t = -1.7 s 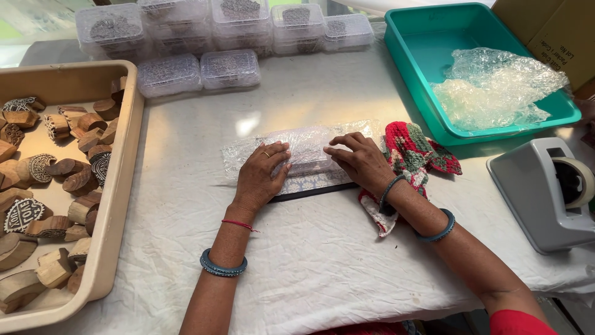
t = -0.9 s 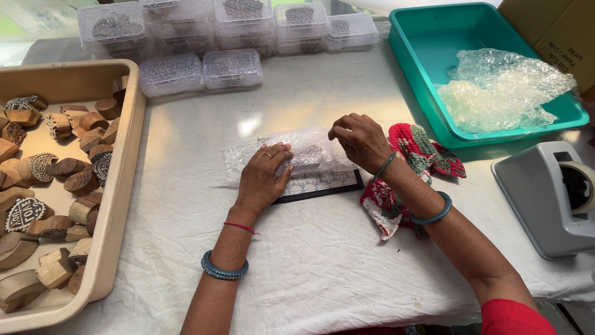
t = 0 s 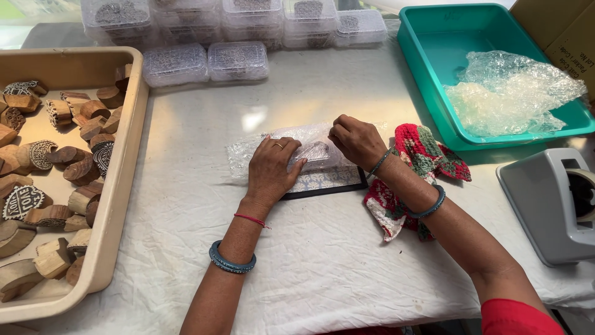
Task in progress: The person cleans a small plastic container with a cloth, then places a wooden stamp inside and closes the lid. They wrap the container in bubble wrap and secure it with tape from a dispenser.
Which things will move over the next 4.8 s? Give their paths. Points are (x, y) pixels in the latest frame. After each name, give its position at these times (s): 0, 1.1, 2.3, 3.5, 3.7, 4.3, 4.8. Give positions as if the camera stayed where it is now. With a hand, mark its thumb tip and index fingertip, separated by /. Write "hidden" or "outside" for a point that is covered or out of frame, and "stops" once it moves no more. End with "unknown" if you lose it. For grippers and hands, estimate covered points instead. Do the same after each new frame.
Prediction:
piece of clear tape: hidden hidden outside (424, 170) (393, 159) (322, 138) (320, 139)
left hand: (305, 162)/(297, 148) (306, 162)/(306, 153) (298, 164)/(296, 156) (306, 162)/(305, 152) (309, 160)/(308, 151) (313, 155)/(310, 148) (314, 155)/(312, 144)
right hand: (330, 136)/(337, 132) (365, 166)/(353, 150) outside unknown

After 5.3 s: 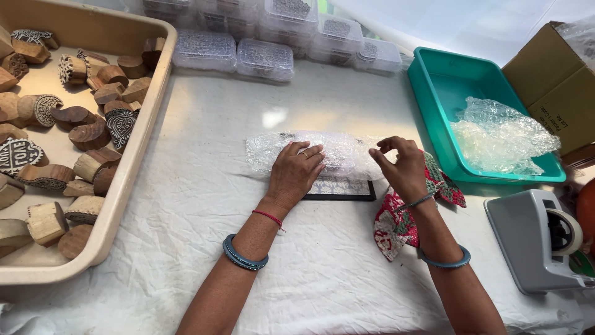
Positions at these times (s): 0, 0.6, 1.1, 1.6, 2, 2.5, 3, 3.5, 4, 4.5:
bubble wrap sheet around a small plastic container: (321, 155) (322, 159) (313, 157) (311, 158) (311, 159) (310, 157) (305, 156) (306, 157) stops
left hand: (323, 166)/(322, 154) (338, 166)/(337, 145) (350, 172)/(350, 152) (350, 168)/(352, 152) (352, 167)/(352, 151) stops
right hand: (366, 156)/(377, 148) (362, 151)/(366, 129) (361, 167)/(361, 149) (364, 166)/(368, 153) (367, 169)/(368, 164) (359, 174)/(356, 164) (356, 161)/(350, 151) (356, 164)/(362, 143) (363, 161)/(372, 148) (373, 155)/(369, 141)

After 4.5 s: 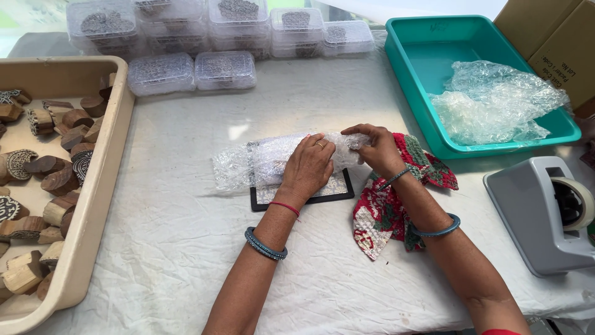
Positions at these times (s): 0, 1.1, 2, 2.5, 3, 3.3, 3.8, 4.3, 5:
bubble wrap sheet around a small plastic container: (285, 160) (287, 161) (278, 159) (271, 162) stops
left hand: (331, 160)/(329, 151) (333, 162)/(326, 157) (303, 173)/(305, 159) (297, 163)/(286, 136) (303, 166)/(289, 151) (304, 167)/(286, 153) (302, 165)/(290, 148) (298, 173)/(294, 154) (303, 180)/(294, 155)
right hand: (351, 148)/(344, 133) (348, 135)/(354, 121) (315, 125)/(319, 119) (321, 126)/(312, 131) (325, 135)/(317, 128) (313, 155)/(305, 134) (301, 164)/(291, 143) (314, 149)/(303, 130) (306, 161)/(303, 138)

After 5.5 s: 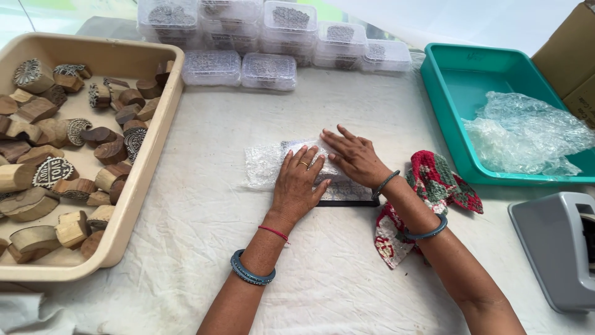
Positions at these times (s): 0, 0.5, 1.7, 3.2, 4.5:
left hand: (329, 181)/(322, 158) (322, 173)/(317, 153) (276, 166)/(278, 153) (276, 166)/(251, 144) (289, 142)/(286, 142)
right hand: (329, 159)/(323, 139) (324, 160)/(315, 142) (316, 163)/(308, 147) (316, 165)/(305, 150) (309, 175)/(290, 160)

